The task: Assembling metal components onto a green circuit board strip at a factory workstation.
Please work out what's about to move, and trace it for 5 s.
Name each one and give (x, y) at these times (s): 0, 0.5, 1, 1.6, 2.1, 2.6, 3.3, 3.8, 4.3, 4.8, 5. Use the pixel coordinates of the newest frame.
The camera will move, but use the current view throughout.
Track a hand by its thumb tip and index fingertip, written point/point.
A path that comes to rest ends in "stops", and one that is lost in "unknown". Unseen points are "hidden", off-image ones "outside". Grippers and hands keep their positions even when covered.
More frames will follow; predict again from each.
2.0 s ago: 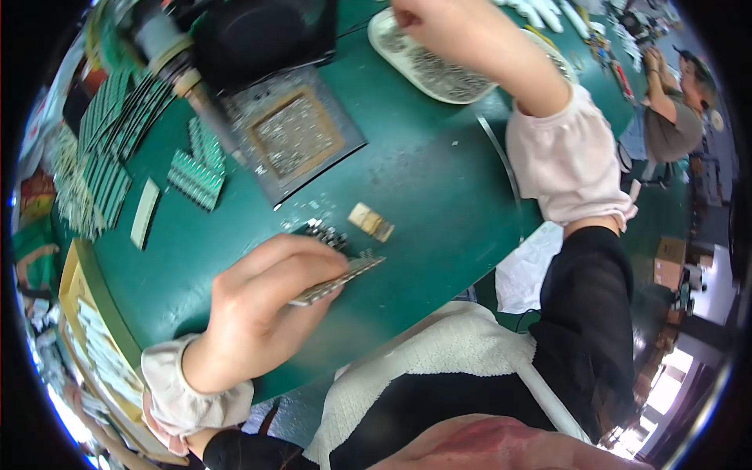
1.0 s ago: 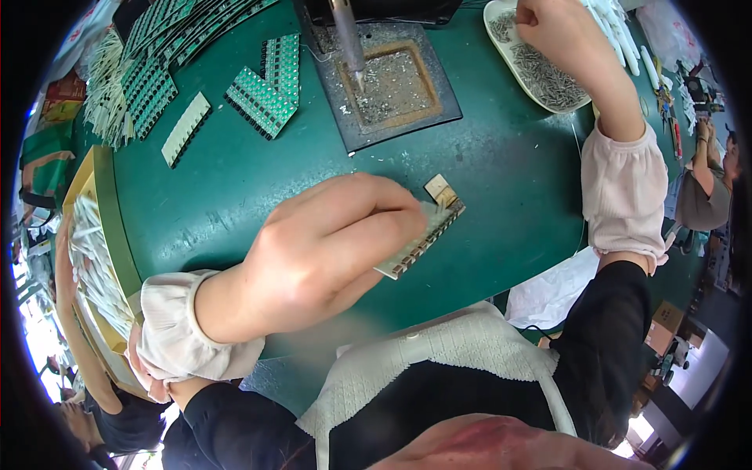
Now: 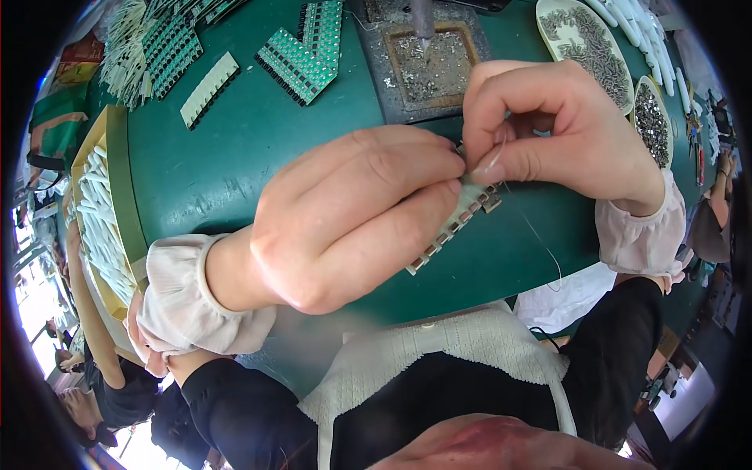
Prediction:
green circuit board strip: (458, 215) (457, 215) (456, 200) (467, 226) (470, 228) (470, 227) (470, 226) (462, 201) (459, 213) (425, 160) (396, 84)
thin silver solder wire: (498, 153) (496, 156) (488, 131) (617, 130) (609, 137) (608, 138) (488, 39) (513, 125) (508, 145) (486, 76) (471, 79)
left hand: (412, 213)/(449, 178) (421, 214)/(450, 176) (422, 202)/(444, 164) (424, 254)/(436, 224) (418, 256)/(438, 224) unknown
right hand: (482, 189)/(483, 170) (480, 188)/(489, 165) (491, 151)/(485, 121) (605, 36)/(604, 29) (572, 30)/(575, 27) (565, 33)/(573, 28) (503, 47)/(511, 37) (488, 136)/(487, 125) (487, 179)/(486, 163) (494, 87)/(504, 94) (492, 101)/(512, 89)

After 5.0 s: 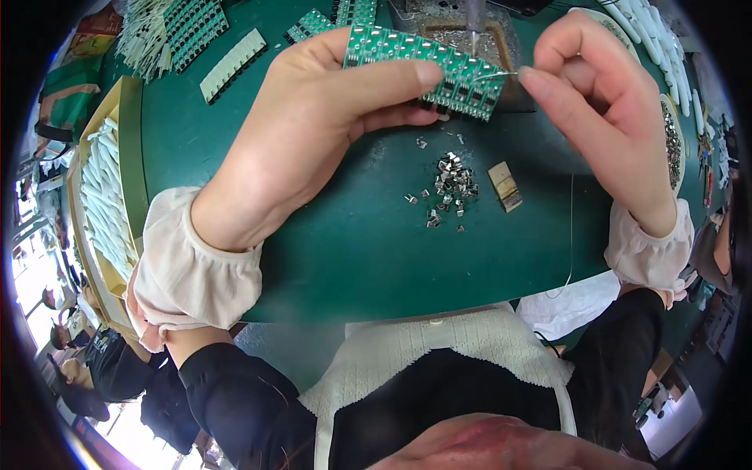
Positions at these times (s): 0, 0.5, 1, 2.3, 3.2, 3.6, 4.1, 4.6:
green circuit board strip: (425, 70) (430, 53) (431, 52) (489, 181) (487, 182) (490, 184) (496, 171) (446, 90)
thin silver solder wire: (499, 74) (511, 51) hidden (614, 163) (535, 130) (529, 139) (615, 108) (516, 73)
left hand: (421, 66)/(436, 58) (394, 39)/(418, 34) (394, 37)/(416, 30) (440, 183)/(476, 159) (436, 169)/(474, 149) (437, 171)/(474, 151) (436, 183)/(471, 158) (434, 117)/(443, 99)
right hand: (518, 98)/(538, 88) (537, 76)/(558, 70) unknown

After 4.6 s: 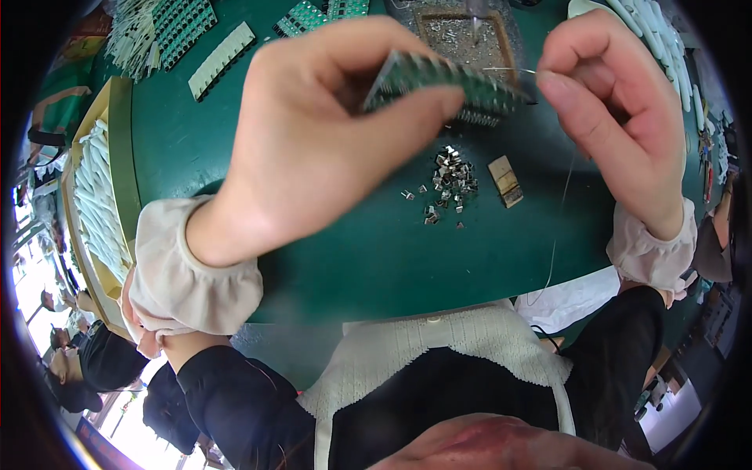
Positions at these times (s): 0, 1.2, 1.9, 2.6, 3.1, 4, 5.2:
green circuit board strip: (447, 87) (457, 73) (470, 189) (504, 185) (503, 170) (499, 211) (460, 49)
thin silver solder wire: (523, 70) (608, 129) (624, 152) (527, 147) (563, 122) (545, 169) (520, 31)
left hand: (434, 116)/(444, 97) (427, 59)/(445, 56) (440, 192)/(463, 180) (434, 197)/(479, 157) (436, 193)/(483, 161) (439, 209)/(486, 187) (410, 22)/(436, 29)
right hand: (505, 85)/(500, 70) (577, 19)/(577, 22) (599, 44)/(601, 43) (527, 152)/(521, 137) (539, 108)/(539, 93) (519, 187)/(533, 161) (501, 54)/(506, 51)

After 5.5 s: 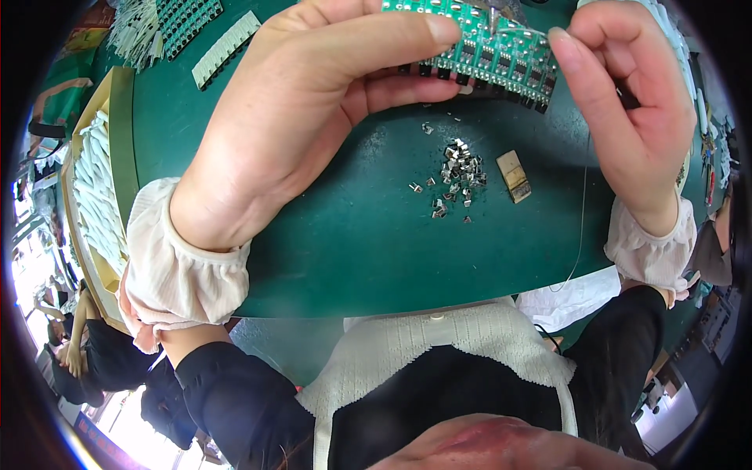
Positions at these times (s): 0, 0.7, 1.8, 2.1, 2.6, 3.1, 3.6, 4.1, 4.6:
green circuit board strip: (470, 49) (481, 178) (502, 177) (501, 185) (506, 168) (473, 61) (471, 49) (476, 60) (486, 142)
thin silver solder wire: (529, 32) (623, 165) (549, 134) (550, 148) (533, 137) (509, 44) (514, 32) (543, 11) (622, 133)
left hand: (425, 23)/(446, 28) (444, 183)/(459, 167) (438, 183)/(479, 170) (446, 183)/(484, 172) (442, 178)/(479, 179) (391, 34)/(411, 34) (398, 30)/(385, 31) (392, 38)/(401, 41) (436, 149)/(441, 134)
right hand: (514, 38)/(521, 36) (609, 66)/(613, 67) (524, 151)/(521, 134) (523, 168)/(520, 149) (528, 113)/(530, 80) (555, 75)/(553, 58) (553, 53)/(553, 34) (557, 36)/(560, 25) (596, 40)/(600, 40)

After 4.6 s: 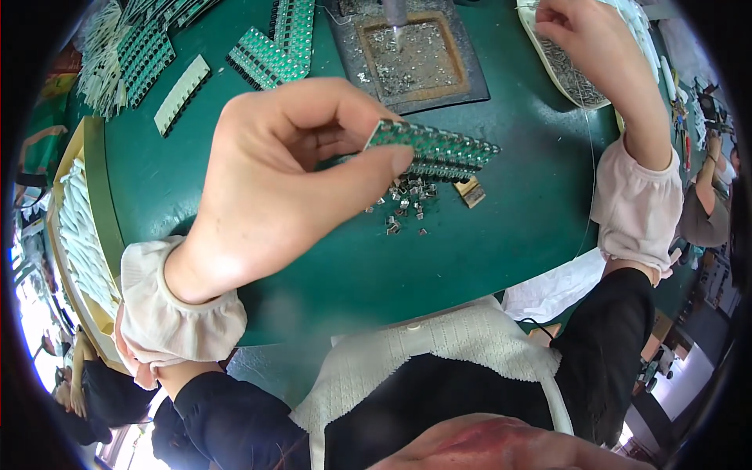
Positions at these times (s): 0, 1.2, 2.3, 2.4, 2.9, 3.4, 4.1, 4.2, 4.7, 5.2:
green circuit board strip: (432, 150) (453, 139) (430, 103) (407, 60) (389, 39) (402, 48) (451, 164) (456, 156) (430, 138) (435, 151)
thin silver solder wire: (585, 117) (500, 108) (454, 61) (432, 37) (426, 15) outside (589, 113) (587, 112) (467, 86) (463, 114)
left hand: (385, 165)/(386, 150) (374, 180)/(408, 137) (367, 110)/(368, 106) (346, 50)/(352, 50) (311, 34)/(317, 38) (311, 41)/(322, 45) (379, 188)/(393, 175) (371, 184)/(406, 161) (368, 171)/(405, 134) (371, 180)/(406, 139)
right hand: (548, 28)/(552, 27) (477, 105)/(467, 91) (463, 45)/(460, 23) (479, 52)/(475, 34) (478, 25)/(470, 12) outside (546, 15)/(550, 16) (541, 9)/(548, 11) (451, 124)/(450, 106) (450, 143)/(446, 124)

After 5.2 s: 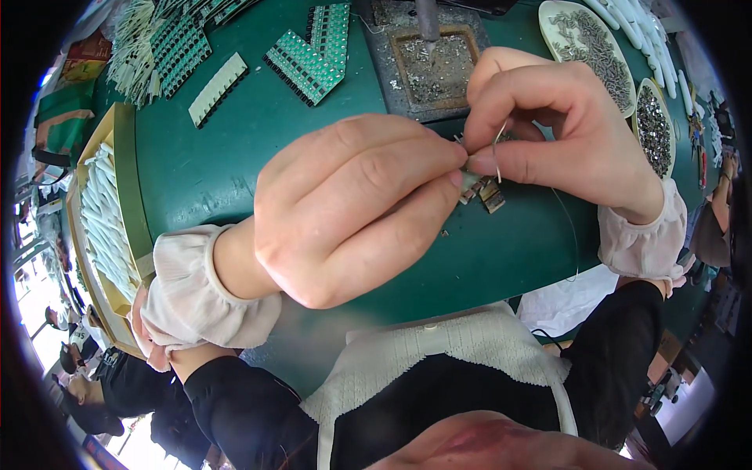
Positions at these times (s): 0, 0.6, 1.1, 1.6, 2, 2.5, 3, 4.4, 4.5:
green circuit board strip: (469, 181) (470, 134) (461, 92) (458, 91) (466, 98) (482, 175) (375, 168) (431, 130) (432, 133)
thin silver solder wire: (496, 147) (479, 87) (471, 64) (471, 66) (482, 49) (603, 109) (557, 33) (475, 155) (475, 156)
left hand: (409, 200)/(446, 170) (409, 138)/(417, 118) (370, 56)/(388, 61) (380, 62)/(394, 65) (383, 72)/(390, 71) (419, 175)/(426, 162) (366, 178)/(405, 158) (407, 204)/(440, 183) (408, 206)/(441, 185)
right hand: (482, 172)/(480, 156) (499, 99)/(501, 82) (514, 70)/(519, 64) (517, 74)/(514, 63) (533, 63)/(532, 51) (588, 43)/(591, 41) (570, 53)/(576, 50) (487, 169)/(484, 154) (488, 170)/(489, 157)

